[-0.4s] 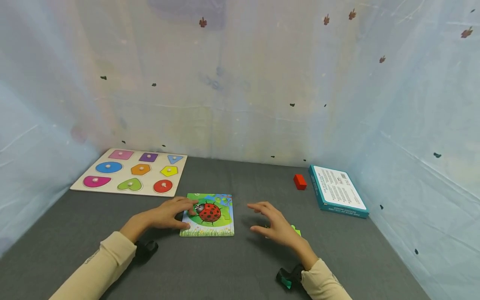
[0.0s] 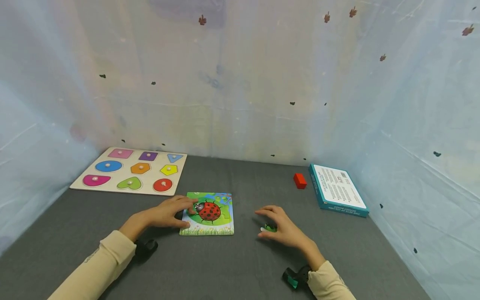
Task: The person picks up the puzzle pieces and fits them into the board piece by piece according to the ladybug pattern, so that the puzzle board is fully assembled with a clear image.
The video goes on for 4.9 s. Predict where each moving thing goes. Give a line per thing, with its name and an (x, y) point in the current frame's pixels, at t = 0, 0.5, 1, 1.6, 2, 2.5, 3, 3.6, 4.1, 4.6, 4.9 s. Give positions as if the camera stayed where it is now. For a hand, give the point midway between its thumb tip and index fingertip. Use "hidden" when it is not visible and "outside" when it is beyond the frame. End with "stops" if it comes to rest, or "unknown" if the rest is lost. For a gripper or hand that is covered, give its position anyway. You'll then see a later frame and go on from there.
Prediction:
green and white puzzle piece with ladybug legs: (269, 228) (271, 231) (271, 231) (271, 230) (268, 228) (255, 224) (235, 219) (218, 220) (211, 222) (208, 224) (207, 224)
right hand: (254, 225) (260, 229) (264, 231) (263, 231) (260, 229) (247, 225) (225, 220) (209, 221) (203, 225) (200, 226) (199, 227)

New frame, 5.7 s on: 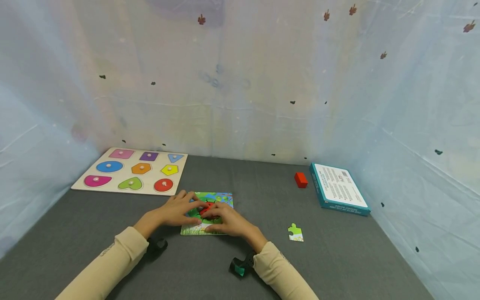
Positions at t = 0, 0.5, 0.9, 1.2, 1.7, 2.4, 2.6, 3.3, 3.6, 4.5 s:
right hand: (199, 226) (200, 226) (200, 226) (200, 226) (201, 227) (202, 227) (202, 226) (202, 225) (205, 224) (264, 212)

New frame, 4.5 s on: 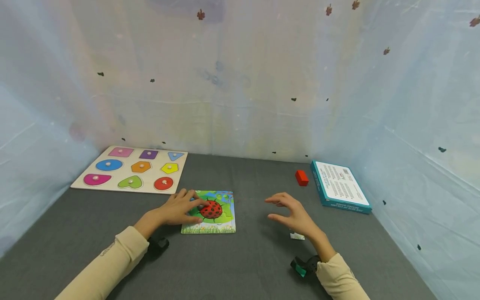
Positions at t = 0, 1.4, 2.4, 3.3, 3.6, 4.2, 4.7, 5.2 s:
green and white corner puzzle piece: (297, 236) (296, 230) (292, 229) (242, 218) (229, 219) stops
right hand: (265, 211) (295, 229) (290, 229) (239, 220) (226, 221) (222, 223) stops

